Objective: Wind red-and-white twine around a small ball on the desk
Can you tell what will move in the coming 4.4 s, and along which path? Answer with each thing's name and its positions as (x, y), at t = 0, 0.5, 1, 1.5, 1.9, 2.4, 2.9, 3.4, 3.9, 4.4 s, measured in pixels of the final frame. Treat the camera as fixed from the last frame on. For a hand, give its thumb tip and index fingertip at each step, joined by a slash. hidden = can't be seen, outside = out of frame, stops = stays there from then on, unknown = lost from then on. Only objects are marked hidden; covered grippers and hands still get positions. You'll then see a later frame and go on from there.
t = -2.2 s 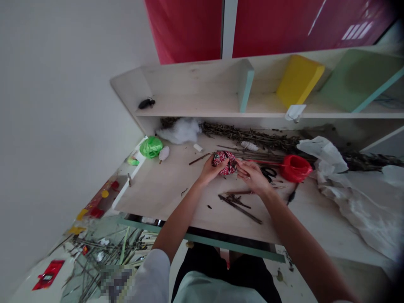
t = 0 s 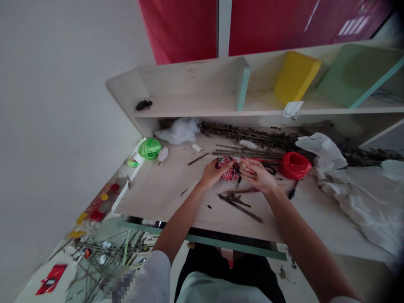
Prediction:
red-and-white twine ball: (228, 168) (230, 171) (232, 175) (234, 177) (230, 165) (224, 158) (217, 155) (220, 161) (225, 165) (228, 170)
left hand: (232, 163)/(228, 164) (236, 169)/(231, 167) (238, 174)/(236, 170) (239, 179)/(237, 171) (225, 160)/(228, 157) (214, 152)/(220, 149) (209, 149)/(210, 149) (225, 156)/(219, 153) (231, 161)/(227, 158) (234, 166)/(231, 161)
right hand: (244, 163)/(246, 168) (243, 159)/(240, 158) (240, 160)/(242, 164) (239, 161)/(240, 164) (237, 163)/(240, 166) (235, 163)/(235, 167) (232, 164)/(233, 169) (233, 166)/(234, 170) (241, 161)/(238, 160) (247, 158)/(244, 157)

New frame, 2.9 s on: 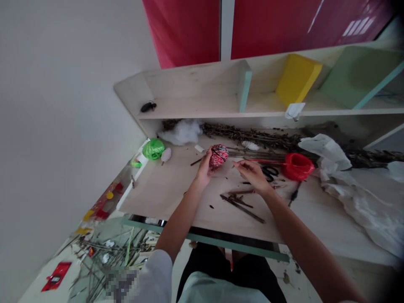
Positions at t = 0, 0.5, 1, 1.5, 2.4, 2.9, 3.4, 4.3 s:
red-and-white twine ball: (218, 156) (221, 161) (227, 165) (230, 170) (233, 170) (223, 158) (222, 155) (221, 154)
left hand: (211, 149)/(212, 149) (226, 156)/(220, 154) (232, 162)/(228, 158) (235, 166)/(233, 161) (227, 160)/(231, 158) (212, 151)/(221, 150) (212, 150)/(217, 148) (227, 157)/(214, 149)
right hand: (234, 164)/(235, 169) (234, 166)/(235, 170) (243, 161)/(239, 160) (248, 158)/(245, 157) unknown

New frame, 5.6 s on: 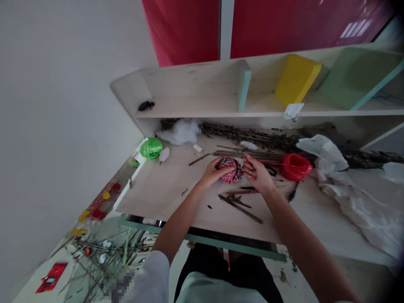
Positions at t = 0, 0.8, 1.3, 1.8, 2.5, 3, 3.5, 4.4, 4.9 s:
red-and-white twine ball: (230, 170) (232, 171) (234, 174) (234, 168) (218, 155) (219, 156) (210, 154) (215, 155) (219, 156)
short black strip: (247, 187) hidden hidden hidden (242, 179) (241, 177) (241, 177) (238, 178) (238, 181)
left hand: (235, 168)/(232, 162) (239, 174)/(236, 164) (239, 181)/(236, 167) (230, 164)/(232, 159) (209, 150)/(221, 152) (210, 151)/(221, 153) (201, 153)/(215, 152) (206, 150)/(219, 153) (210, 150)/(221, 154)

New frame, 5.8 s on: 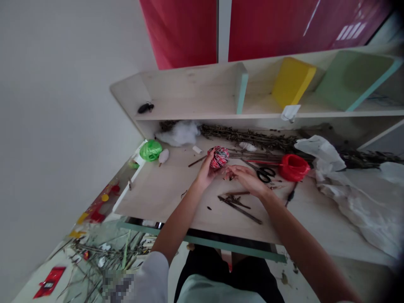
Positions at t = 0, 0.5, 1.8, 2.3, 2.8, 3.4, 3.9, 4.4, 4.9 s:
red-and-white twine ball: (219, 157) (210, 155) (219, 161) (222, 164) stops
short black strip: (232, 177) (235, 175) (231, 169) (236, 167) (239, 164) (242, 161) (243, 164) stops
left hand: (214, 152)/(215, 148) (202, 150)/(208, 148) (225, 160)/(218, 153) (229, 163)/(222, 155) (229, 163)/(223, 156) (227, 160)/(222, 155) stops
right hand: (231, 168)/(227, 172) (234, 165)/(228, 171) (227, 170)/(229, 177) (233, 164)/(234, 170) (237, 164)/(233, 162) (243, 160)/(242, 160) (242, 161)/(240, 160) (244, 160)/(241, 159) (239, 161)/(241, 166)

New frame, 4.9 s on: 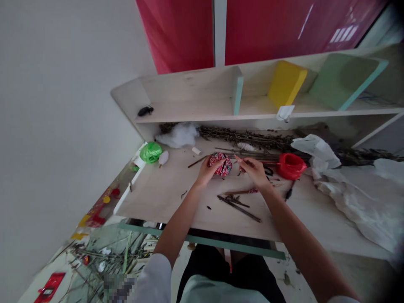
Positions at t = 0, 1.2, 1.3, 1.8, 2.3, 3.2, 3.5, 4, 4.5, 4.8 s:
red-and-white twine ball: (220, 164) (220, 165) (221, 166) (225, 166) (221, 164) (213, 158) (210, 157) (206, 156) (218, 164) (222, 166)
short black strip: (242, 164) (242, 173) (241, 173) (238, 169) (241, 166) (238, 165) (237, 169) (236, 170) (237, 164) (234, 165)
left hand: (224, 160)/(221, 156) (226, 162)/(220, 158) (227, 163)/(221, 159) (235, 180)/(225, 158) (230, 172)/(220, 154) (222, 164)/(209, 150) (219, 161)/(205, 149) (217, 160)/(201, 149) (228, 166)/(216, 155) (229, 169)/(221, 154)
right hand: (237, 160)/(240, 166) (237, 166)/(237, 171) (237, 166)/(237, 170) (237, 165)/(236, 167) (240, 161)/(235, 159) (238, 162)/(235, 161) (235, 163)/(231, 165) (235, 164)/(234, 170) (239, 163)/(235, 161) (237, 164)/(233, 165)

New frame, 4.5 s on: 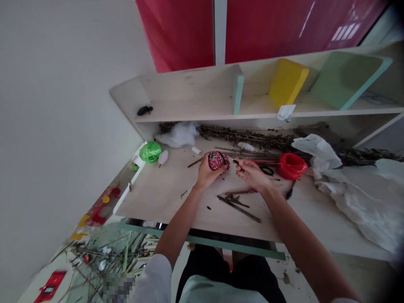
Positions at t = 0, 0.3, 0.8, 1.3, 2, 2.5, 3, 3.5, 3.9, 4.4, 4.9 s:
red-and-white twine ball: (218, 163) (222, 166) (225, 168) (225, 168) (226, 168) (226, 169) (226, 169) (230, 172) (230, 171) (231, 168) (219, 158)
short black strip: (237, 163) (234, 164) (232, 165) (232, 163) (233, 160) (233, 158) (235, 158) (241, 153) (233, 146) (249, 147) (252, 149)
left hand: (228, 166)/(216, 155) (229, 169)/(221, 154) (228, 169)/(230, 163) (227, 164)/(229, 166) (228, 165)/(228, 166) (228, 165)/(229, 167) (231, 166)/(230, 169) (237, 171)/(236, 173) (239, 174)/(233, 166) (237, 189)/(229, 156) (222, 156)/(217, 152)
right hand: (239, 163)/(235, 161) (237, 164)/(234, 164) (235, 164)/(232, 167) (236, 163)/(235, 163) (237, 163)/(235, 160) (238, 161)/(233, 158) (238, 159)/(235, 157) (245, 155)/(243, 152) (238, 147)/(234, 144) (253, 148)/(249, 147) (253, 149)/(249, 149)

